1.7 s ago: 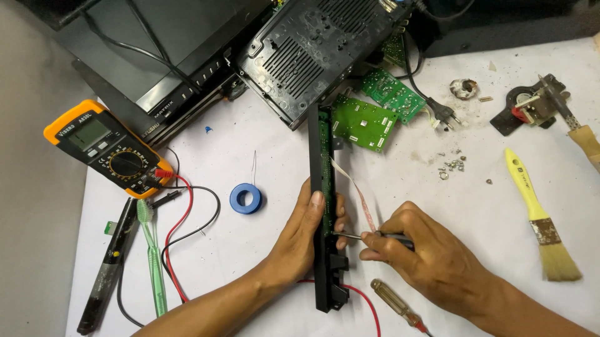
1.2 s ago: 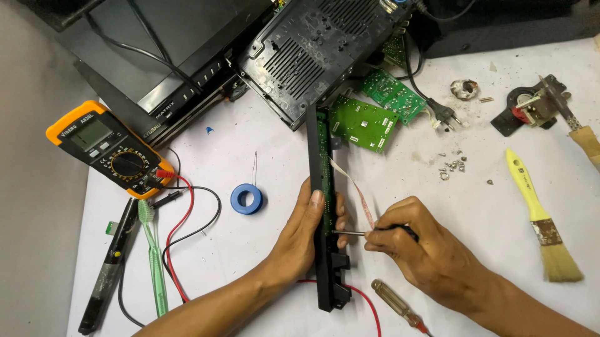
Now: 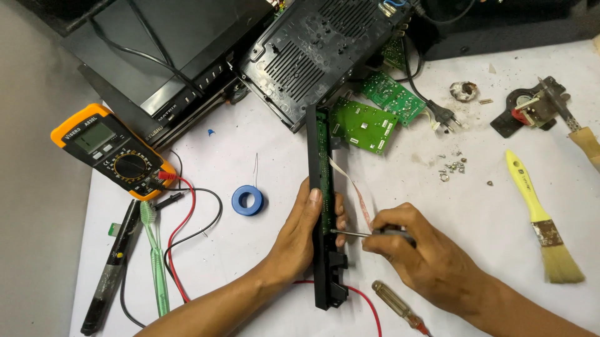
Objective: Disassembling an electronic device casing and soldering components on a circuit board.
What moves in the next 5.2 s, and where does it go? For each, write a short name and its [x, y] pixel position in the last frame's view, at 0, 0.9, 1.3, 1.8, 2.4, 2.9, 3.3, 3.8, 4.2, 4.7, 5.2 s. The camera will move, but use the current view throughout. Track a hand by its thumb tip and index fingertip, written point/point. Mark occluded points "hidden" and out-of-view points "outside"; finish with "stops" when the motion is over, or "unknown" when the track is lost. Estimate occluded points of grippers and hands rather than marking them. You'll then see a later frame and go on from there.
long black plastic front panel: [321, 207] [321, 207] [321, 207] [321, 207] [325, 209] [330, 210] [336, 205] [309, 189] [310, 188] [321, 200] [333, 209]
narrow green circuit board with ribbon cable: [324, 177] [327, 177] [327, 177] [327, 177] [331, 178] [339, 180] [331, 171] [320, 159] [319, 158] [330, 169] [339, 176]
black-handled screwdriver: [379, 234] [378, 232] [378, 237] [378, 235] [383, 230] [371, 250] [394, 226] [365, 296] [355, 306] [472, 190] [455, 180]
left hand: [318, 190]/[333, 196] [318, 190]/[334, 198] [318, 189]/[334, 195] [318, 189]/[334, 196] [320, 189]/[337, 206] [330, 198]/[339, 171] [354, 218]/[332, 155] [304, 185]/[326, 182] [305, 184]/[327, 178] [314, 187]/[340, 183] [327, 196]/[361, 203]
right hand: [376, 243]/[371, 243] [363, 247]/[371, 229] [374, 245]/[364, 238] [360, 257]/[373, 222] [372, 235]/[377, 220] [346, 242]/[346, 228] [372, 215]/[370, 209] [351, 273]/[334, 273] [336, 279]/[325, 284] [454, 173]/[457, 171] [448, 193]/[442, 167]

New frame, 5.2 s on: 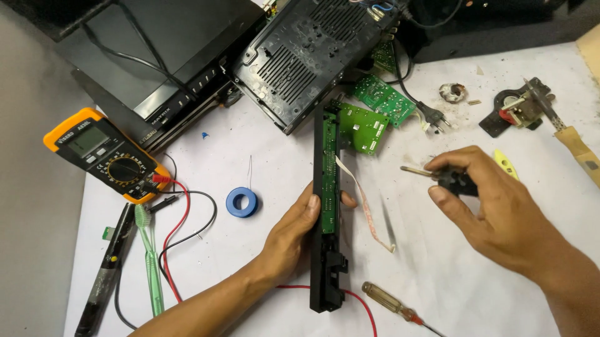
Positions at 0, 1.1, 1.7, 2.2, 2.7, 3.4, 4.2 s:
black-handled screwdriver: [442, 178] [374, 243] [368, 247] [366, 237] [367, 241] [367, 238] [358, 236]
left hand: [317, 196]/[351, 202] [323, 203]/[348, 194] [323, 205]/[337, 176] [315, 201]/[335, 179] [313, 199]/[338, 199] [312, 198]/[338, 192] [319, 204]/[333, 173]
right hand: [435, 191]/[430, 165] [367, 246]/[368, 234] [363, 242]/[353, 245] [350, 266]/[363, 219] [367, 251]/[353, 238] [353, 244]/[356, 229] [338, 240]/[343, 223]

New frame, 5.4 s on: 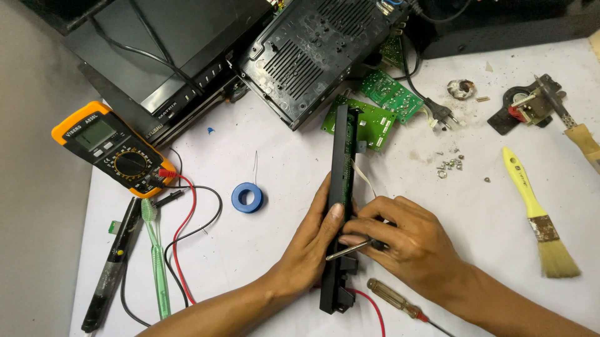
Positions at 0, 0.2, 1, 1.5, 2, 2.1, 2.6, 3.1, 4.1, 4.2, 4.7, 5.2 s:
long black plastic front panel: [337, 210] [338, 210] [326, 210] [327, 222] [329, 226] stops
narrow green circuit board with ribbon cable: [349, 174] [349, 174] [333, 181] [334, 195] [337, 199] [337, 198] [340, 199] [339, 200] [334, 199] stops
black-handled screwdriver: [366, 244] [366, 251] [469, 165] [421, 191] [388, 217] [388, 217] [387, 219] [384, 213] stops
left hand: [339, 207]/[342, 165] [338, 207]/[336, 168] [315, 196]/[330, 179] [320, 200]/[331, 178] [326, 204]/[344, 181] [325, 203]/[346, 182] [329, 204]/[346, 173] [328, 204]/[344, 178] stops
right hand: [343, 238]/[346, 226] [345, 238]/[345, 227] [461, 168]/[457, 159] [412, 208]/[417, 183] [381, 224]/[384, 209] [382, 225]/[383, 208] [378, 230]/[384, 208] [362, 238]/[381, 196] [376, 221]/[377, 213] [363, 232]/[376, 204] [371, 221]/[380, 205] [362, 234]/[381, 192]

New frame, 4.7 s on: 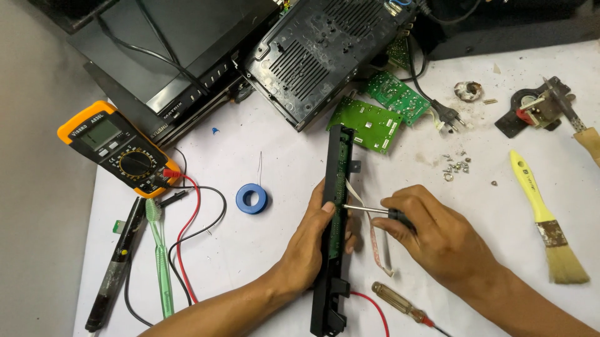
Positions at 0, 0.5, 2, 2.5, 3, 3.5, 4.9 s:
long black plastic front panel: [332, 231] [332, 231] [341, 233] [347, 236] [335, 234] [331, 237] [342, 248]
narrow green circuit board with ribbon cable: [339, 201] [339, 201] [349, 202] [359, 201] [343, 202] [339, 207] [356, 217]
black-handled screwdriver: [388, 213] [390, 213] [407, 207] [385, 224] [464, 166] [457, 165] [410, 206]
left hand: [330, 203]/[349, 182] [331, 203]/[347, 178] [341, 207]/[354, 180] [349, 217]/[357, 179] [333, 200]/[340, 165] [329, 199]/[338, 174] [353, 214]/[361, 168]
right hand: [377, 223]/[386, 207] [367, 237]/[387, 194] [395, 211]/[390, 197] [367, 217]/[366, 207] [457, 166]/[462, 159] [443, 172]/[451, 153] [399, 211]/[402, 202]

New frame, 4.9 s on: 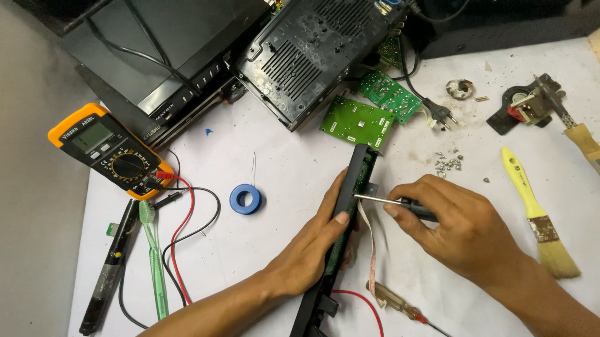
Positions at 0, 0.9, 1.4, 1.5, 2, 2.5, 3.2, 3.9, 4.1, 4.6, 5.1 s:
black-handled screwdriver: [401, 204] [396, 205] [398, 201] [399, 203] [398, 201] [397, 202] [398, 198] [400, 206] [386, 206] [388, 211] [443, 184]
right hand: [390, 209]/[393, 200] [399, 202]/[385, 207] [382, 210]/[396, 192] [389, 206]/[388, 200] [382, 213]/[398, 191] [380, 215]/[386, 191] [379, 219]/[391, 183] [363, 211]/[376, 187] [358, 200]/[367, 192] [366, 203]/[363, 192] [414, 193]/[420, 177]

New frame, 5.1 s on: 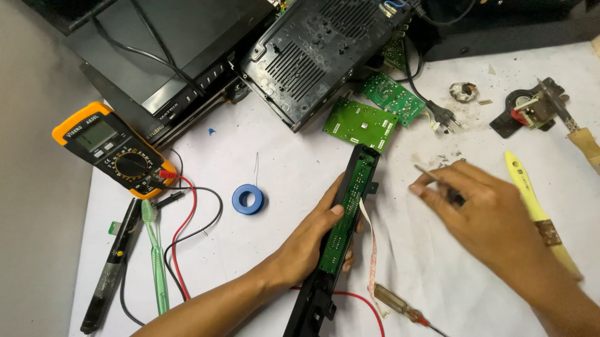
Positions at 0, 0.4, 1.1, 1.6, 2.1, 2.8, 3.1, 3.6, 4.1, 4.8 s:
long black plastic front panel: [332, 247] [334, 248] [303, 219] [206, 193] [200, 197] [203, 201] stops
narrow green circuit board with ribbon cable: [346, 216] [353, 218] [429, 178] [414, 183] [402, 196] [384, 236] [368, 227] [353, 189] [365, 203] [365, 203]
black-handled screwdriver: [444, 186] [388, 225] [472, 187] [453, 185] [437, 193] [419, 221] [428, 214] [412, 226] [400, 229] [400, 229]
left hand: [342, 206]/[352, 169] [345, 214]/[353, 172] [300, 171]/[309, 157] [207, 150]/[216, 137] [204, 163]/[204, 140] [385, 253]/[379, 198] [369, 239]/[381, 202] [342, 215]/[330, 180] [347, 219]/[338, 198] [332, 217]/[343, 188]
right hand: [416, 194]/[422, 179] [369, 224]/[372, 227] [451, 181]/[455, 213] [435, 184]/[437, 207] [421, 193]/[424, 214] [401, 222]/[409, 253] [413, 210]/[414, 225] [401, 233]/[405, 220] [418, 202]/[412, 175] [426, 214]/[414, 202]

